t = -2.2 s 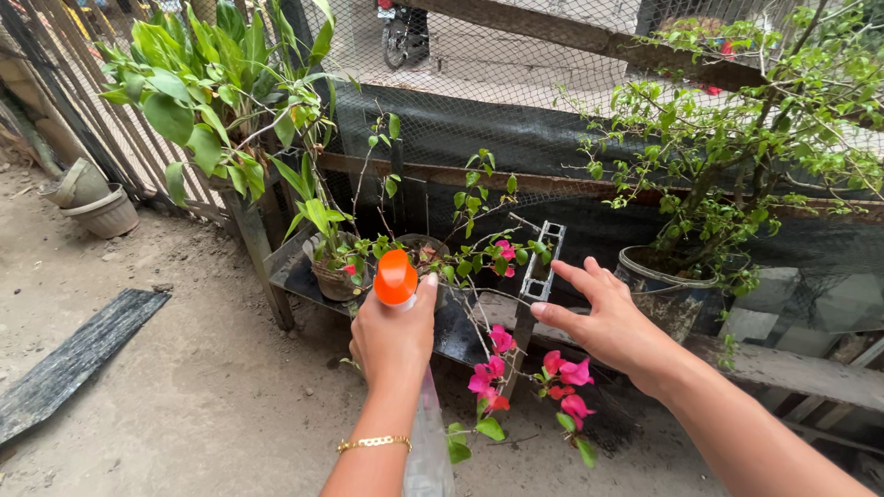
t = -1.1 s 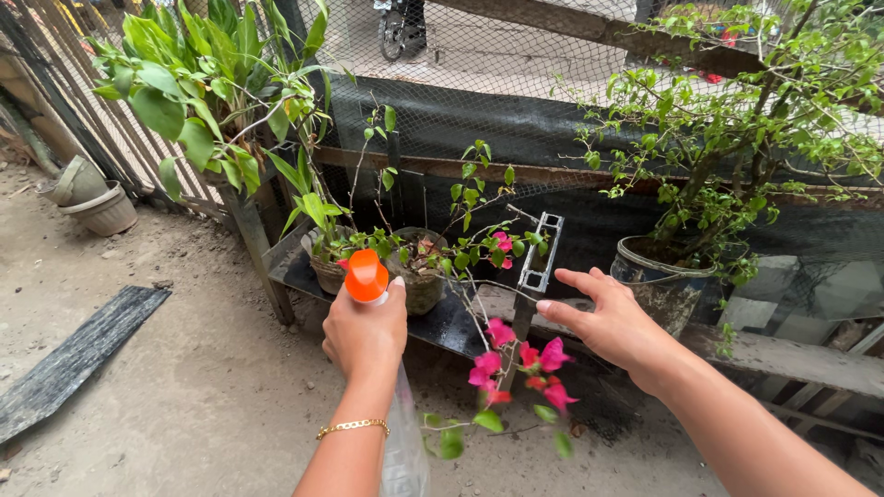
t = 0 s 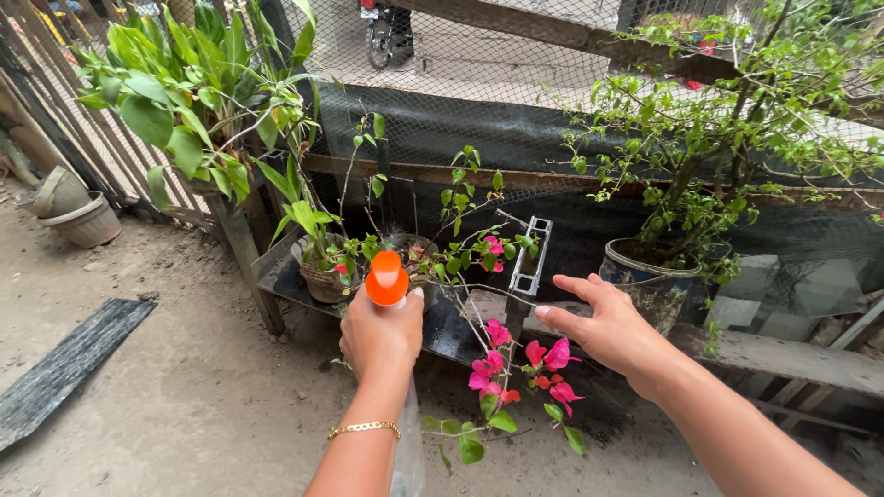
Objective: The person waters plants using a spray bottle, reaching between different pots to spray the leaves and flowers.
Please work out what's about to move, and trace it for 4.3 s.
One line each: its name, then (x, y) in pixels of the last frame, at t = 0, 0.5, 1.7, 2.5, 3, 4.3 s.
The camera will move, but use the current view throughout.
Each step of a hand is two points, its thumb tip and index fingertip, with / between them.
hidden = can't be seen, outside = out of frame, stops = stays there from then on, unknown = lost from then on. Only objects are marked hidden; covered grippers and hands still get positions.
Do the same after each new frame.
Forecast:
clear spray bottle with orange nozzle: (399, 376) (421, 374) (442, 380) (500, 363) (583, 348) (625, 375)
left hand: (419, 293)/(390, 279) (445, 294)/(415, 284) (469, 311)/(441, 295) (550, 261)/(509, 257) (492, 274)/(463, 258) (486, 302)/(452, 280)
right hand: (539, 314)/(556, 277) (554, 316)/(570, 281) (559, 314)/(574, 280) (490, 334)/(483, 284) (558, 269)/(561, 253) (581, 296)/(586, 282)

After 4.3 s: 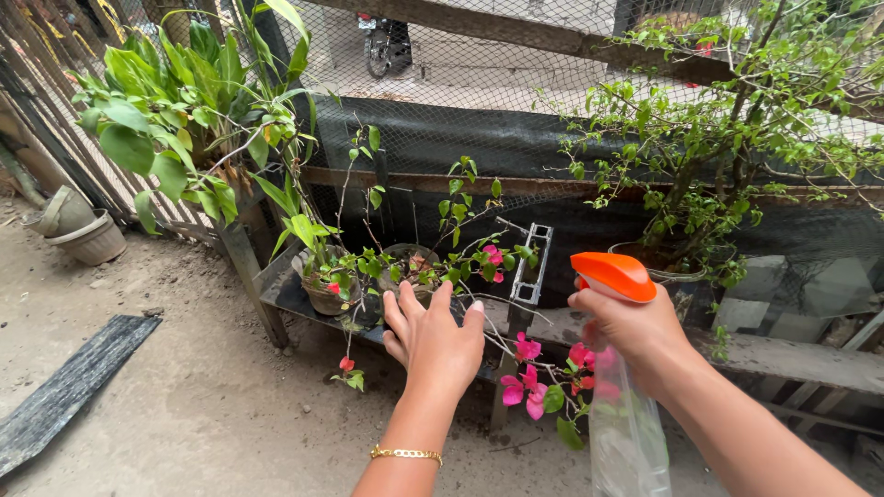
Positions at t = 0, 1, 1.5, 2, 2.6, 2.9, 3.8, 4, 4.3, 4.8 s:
clear spray bottle with orange nozzle: (620, 380) (573, 383) (558, 381) (532, 396) (540, 393) (588, 399) (577, 408) (561, 413) (529, 408) (498, 411)
left hand: (479, 309)/(445, 287) (436, 329)/(401, 305) (417, 332)/(377, 305) (402, 333)/(358, 301) (411, 333)/(368, 302) (452, 340)/(405, 306) unknown
right hand: (574, 301)/(579, 286) (517, 306)/(521, 304) (504, 307)/(507, 308) (474, 312)/(479, 300) (481, 310)/(485, 297) (531, 314)/(534, 314) (526, 317)/(526, 315) (510, 323)/(512, 320) (484, 318)/(493, 307) (453, 324)/(457, 323)

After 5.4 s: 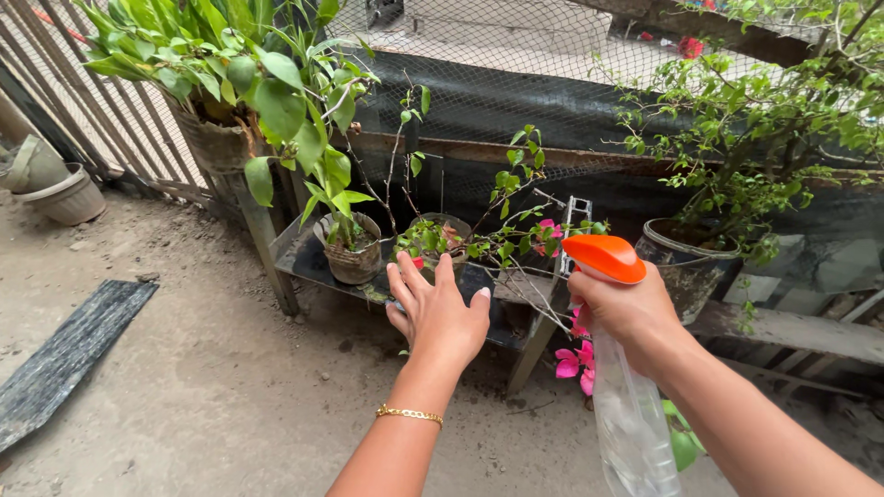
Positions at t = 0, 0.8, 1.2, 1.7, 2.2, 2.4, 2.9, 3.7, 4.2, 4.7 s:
clear spray bottle with orange nozzle: (620, 370) (546, 376) (522, 384) (519, 385) (591, 397) (616, 405) (647, 418) (562, 391) (527, 387) (548, 360)
left hand: (484, 297)/(441, 258) (425, 307)/(386, 266) (404, 307)/(369, 265) (415, 306)/(381, 262) (465, 310)/(429, 262) (482, 311)/(446, 264) (513, 321)/(476, 270) (454, 306)/(417, 259) (416, 307)/(379, 261) (433, 298)/(396, 255)
right hand: (572, 283)/(574, 282) (505, 278)/(511, 267) (478, 286)/(483, 285) (475, 287)/(481, 279) (559, 288)/(567, 278) (585, 291)/(590, 289) (611, 304)/(613, 295) (516, 289)/(519, 286) (486, 279)/(488, 273) (509, 261)/(515, 255)

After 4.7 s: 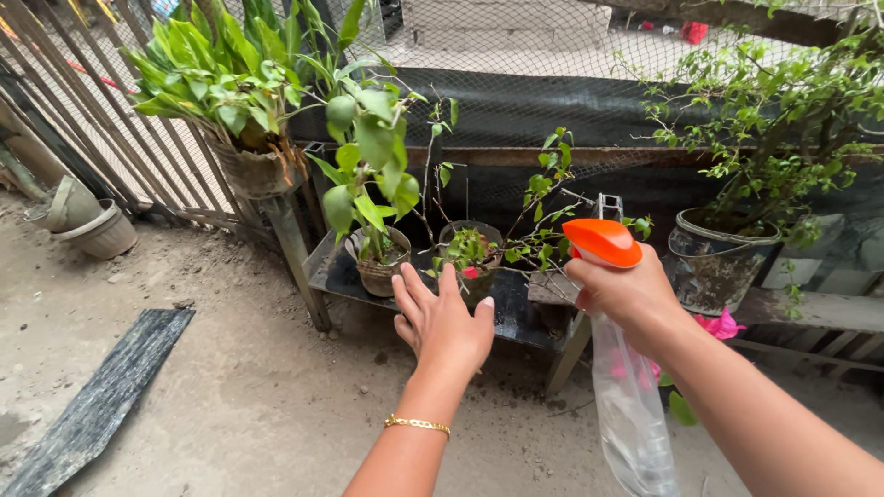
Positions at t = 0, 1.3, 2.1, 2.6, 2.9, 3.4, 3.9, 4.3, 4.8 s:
clear spray bottle with orange nozzle: (619, 359) (651, 362) (462, 351) (343, 360) (310, 360) (269, 355) (299, 349) (321, 343) (324, 336)
left hand: (490, 308)/(446, 269) (524, 292)/(483, 252) (365, 285)/(327, 247) (262, 292)/(231, 255) (217, 302)/(189, 263) (203, 304)/(177, 266) (219, 298)/(192, 260) (223, 290)/(191, 252) (225, 288)/(191, 249)
right hand: (567, 265)/(570, 257) (606, 273)/(609, 266) (414, 265)/(423, 259) (300, 271)/(312, 263) (274, 268)/(287, 268) (232, 269)/(250, 258) (262, 261)/(280, 252) (276, 262)/(292, 249) (285, 260)/(298, 262)

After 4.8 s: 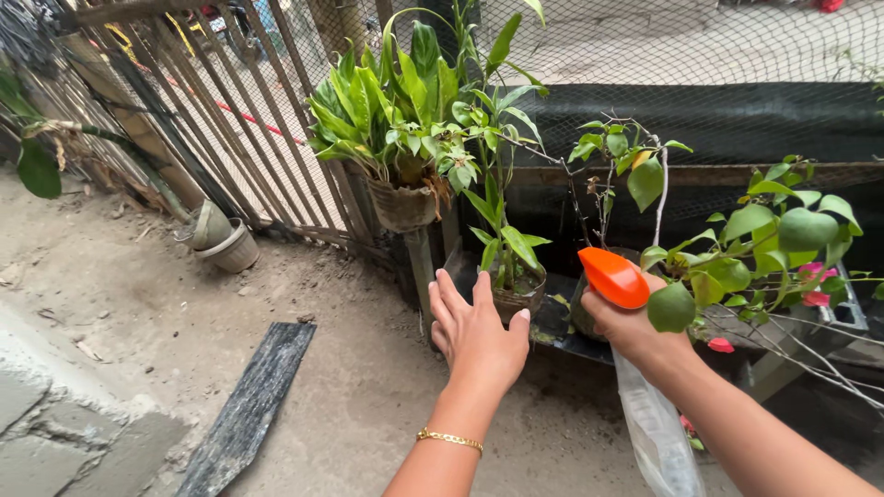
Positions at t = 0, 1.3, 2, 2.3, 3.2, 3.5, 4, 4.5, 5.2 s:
clear spray bottle with orange nozzle: (641, 378) (596, 383) (557, 383) (537, 380) (483, 338) (462, 327) (419, 333) (415, 338) (410, 336)
left hand: (525, 319)/(480, 276) (493, 305)/(459, 263) (483, 302)/(457, 259) (477, 303)/(454, 260) (504, 336)/(504, 261) (497, 309)/(469, 243) (460, 275)/(449, 276) (449, 293)/(440, 278) (448, 290)/(438, 274)
right hand: (584, 293)/(589, 295) (555, 298)/(566, 304) (528, 299)/(537, 302) (511, 297)/(521, 294) (463, 276)/(495, 273) (429, 290)/(470, 273) (472, 277)/(517, 271) (490, 290)/(532, 282) (505, 310)/(549, 267)

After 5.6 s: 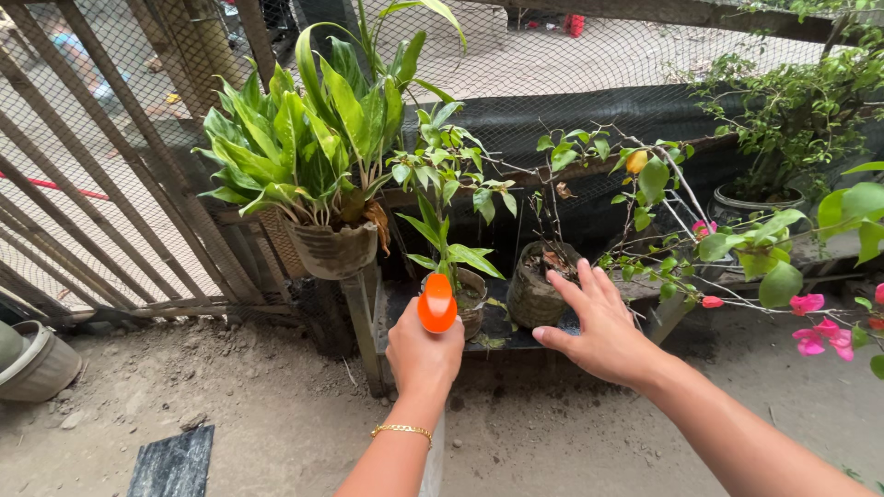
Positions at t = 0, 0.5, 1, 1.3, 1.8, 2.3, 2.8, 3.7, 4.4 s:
clear spray bottle with orange nozzle: (434, 389) (438, 388) (437, 379) (446, 376) (432, 382) (405, 377) (384, 370) (400, 374) (472, 378)
left hand: (454, 315)/(440, 313) (461, 313)/(443, 300) (459, 308)/(440, 293) (474, 301)/(454, 293) (460, 305)/(436, 287) (426, 293)/(400, 277) (398, 282)/(372, 280) (417, 289)/(393, 283) (503, 304)/(478, 296)
right hand: (539, 340)/(552, 274) (545, 333)/(559, 273) (552, 326)/(567, 271) (549, 325)/(564, 270) (531, 323)/(545, 270) (509, 318)/(520, 266) (496, 315)/(508, 263) (517, 321)/(531, 266) (546, 319)/(560, 268)

